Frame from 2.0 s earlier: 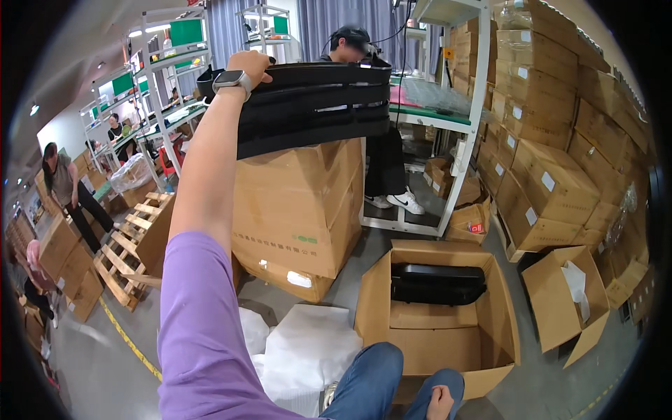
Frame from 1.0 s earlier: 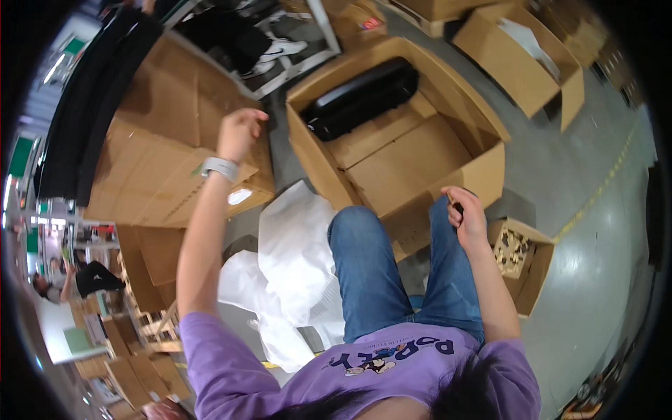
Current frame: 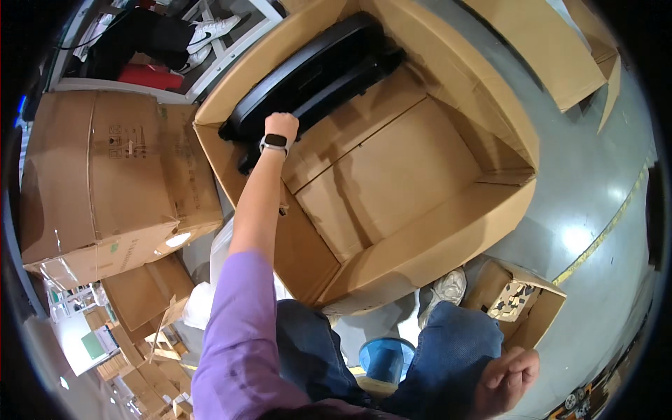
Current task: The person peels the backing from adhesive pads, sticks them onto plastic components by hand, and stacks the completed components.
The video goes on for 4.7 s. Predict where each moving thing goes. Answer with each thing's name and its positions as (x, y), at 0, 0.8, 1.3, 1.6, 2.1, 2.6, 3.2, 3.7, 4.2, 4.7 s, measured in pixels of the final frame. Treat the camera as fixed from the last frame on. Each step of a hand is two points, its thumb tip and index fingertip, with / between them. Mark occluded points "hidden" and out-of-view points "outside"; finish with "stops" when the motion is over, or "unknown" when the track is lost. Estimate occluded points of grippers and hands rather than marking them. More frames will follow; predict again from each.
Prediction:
black plastic panel: (328, 103) (342, 394) outside stops
left hand: (287, 121)/(284, 121) (264, 390)/(248, 385) outside outside outside outside outside outside outside outside
right hand: (514, 375)/(510, 367) outside outside outside outside outside outside outside outside outside

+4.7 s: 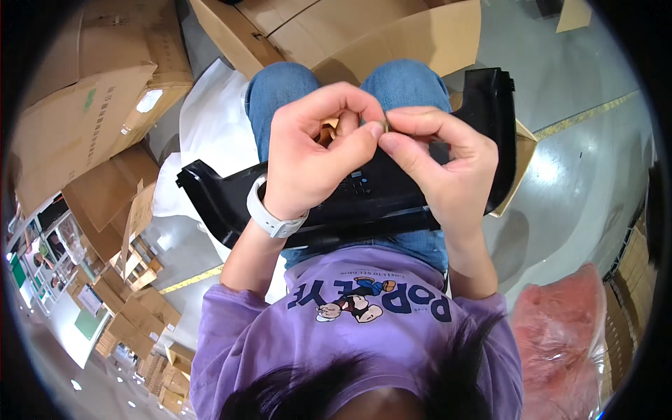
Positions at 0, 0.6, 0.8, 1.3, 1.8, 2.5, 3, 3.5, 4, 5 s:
black plastic panel: (362, 191) (362, 191) (362, 191) (362, 191) (362, 191) (339, 182) (342, 183) (331, 188) (293, 238) hidden
small black adhesive pad: (384, 126) (433, 198) (394, 226) (347, 247) (371, 197) (374, 179) (375, 181) hidden hidden hidden
bunch of tan backing paper scraps: (329, 130) (309, 237) (309, 239) (311, 245) hidden hidden hidden hidden hidden hidden
left hand: (375, 129)/(374, 125) (309, 234)/(307, 232) (324, 257)/(314, 254) (342, 245)/(342, 243) (311, 215)/(306, 219) (300, 193)/(296, 197) (306, 193)/(302, 195) (330, 239)/(319, 227) (299, 254)/(270, 247) unknown
right hand: (385, 135)/(392, 121) (443, 210)/(448, 204) (407, 234)/(412, 238) (358, 262)/(362, 258) (378, 196)/(382, 190) (378, 173)/(382, 170) (377, 175)/(395, 170) (377, 192)/(402, 178) (581, 171)/(577, 162) (411, 94)/(400, 82)

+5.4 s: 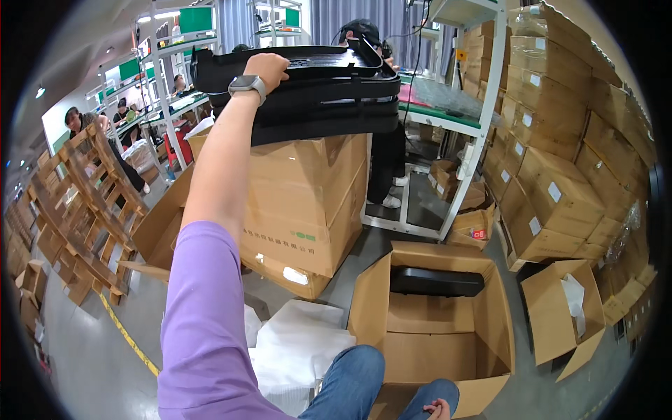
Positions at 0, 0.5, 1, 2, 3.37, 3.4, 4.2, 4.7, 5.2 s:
black plastic panel: (294, 63) (308, 77) (335, 81) hidden hidden hidden hidden hidden hidden
black plastic panel: (437, 282) (437, 282) (437, 282) (443, 287) outside outside outside outside outside
left hand: (284, 72)/(280, 69) (289, 60)/(278, 68) (415, 278)/(401, 288) (416, 291)/(422, 279) outside outside outside outside outside
right hand: (440, 407)/(440, 400) (441, 406)/(442, 399) (458, 368)/(455, 362) (465, 398)/(462, 394) outside outside outside outside outside

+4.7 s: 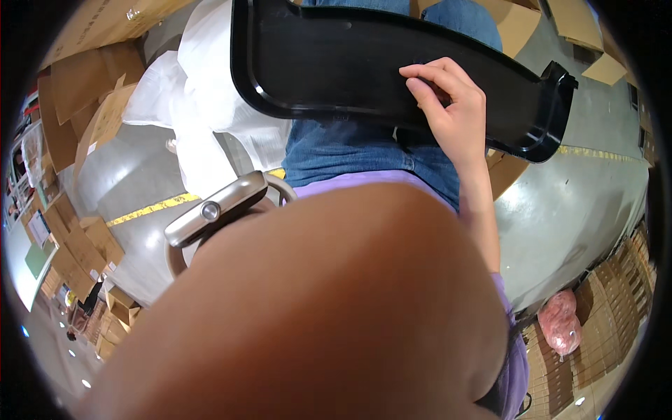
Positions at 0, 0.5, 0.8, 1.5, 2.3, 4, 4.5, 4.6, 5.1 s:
black plastic panel: (394, 71) (392, 82) (397, 78) (413, 76) stops
small black adhesive pad: hidden hidden hidden (461, 119) (465, 122) (446, 95) (471, 106) (489, 90) (459, 98)
right hand: (414, 82)/(408, 73) (419, 93)/(414, 84) (421, 89)/(415, 79) (476, 109)/(469, 84) (483, 117)/(462, 95) (436, 128)/(455, 117) (482, 108)/(483, 111) (497, 94)/(496, 98) (470, 96)/(470, 100)

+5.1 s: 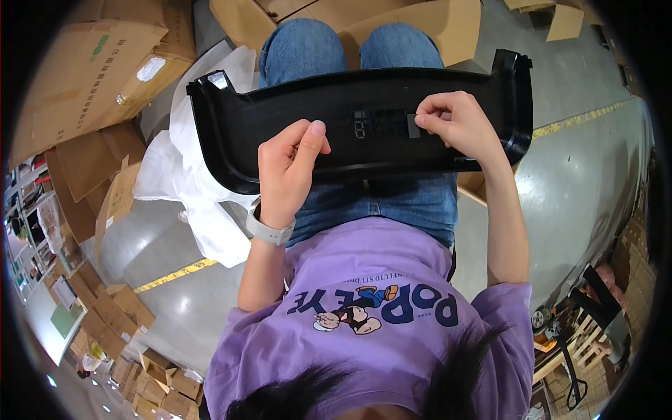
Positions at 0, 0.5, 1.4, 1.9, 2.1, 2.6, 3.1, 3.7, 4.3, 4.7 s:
black plastic panel: (365, 123) (365, 123) (350, 100) (268, 79) hidden hidden hidden hidden hidden hidden
left hand: (318, 124)/(321, 153) (324, 124)/(325, 152) (369, 185)/(351, 171) (272, 152)/(237, 143) (70, 121)/(54, 140) unknown
right hand: (422, 119)/(425, 123) (418, 119)/(426, 119) (457, 179)/(455, 157) (530, 94)/(552, 65) (459, 87)/(469, 56) (403, 63)/(405, 46) (394, 46)/(394, 29) (393, 39)/(390, 23) (384, 30)/(385, 18) outside

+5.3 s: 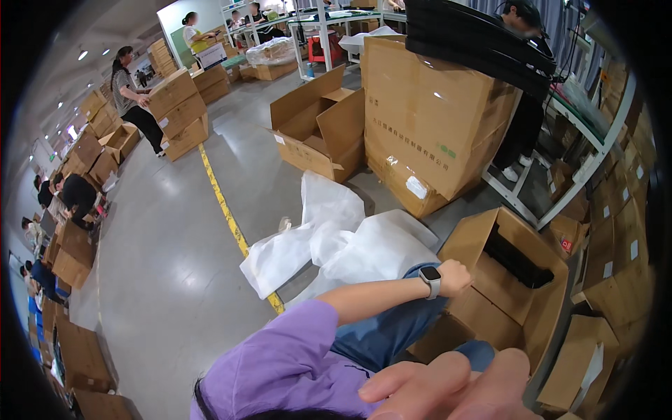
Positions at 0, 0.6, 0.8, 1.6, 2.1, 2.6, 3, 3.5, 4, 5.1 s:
left hand: (471, 284)/(462, 283) (467, 273)/(461, 274) stops

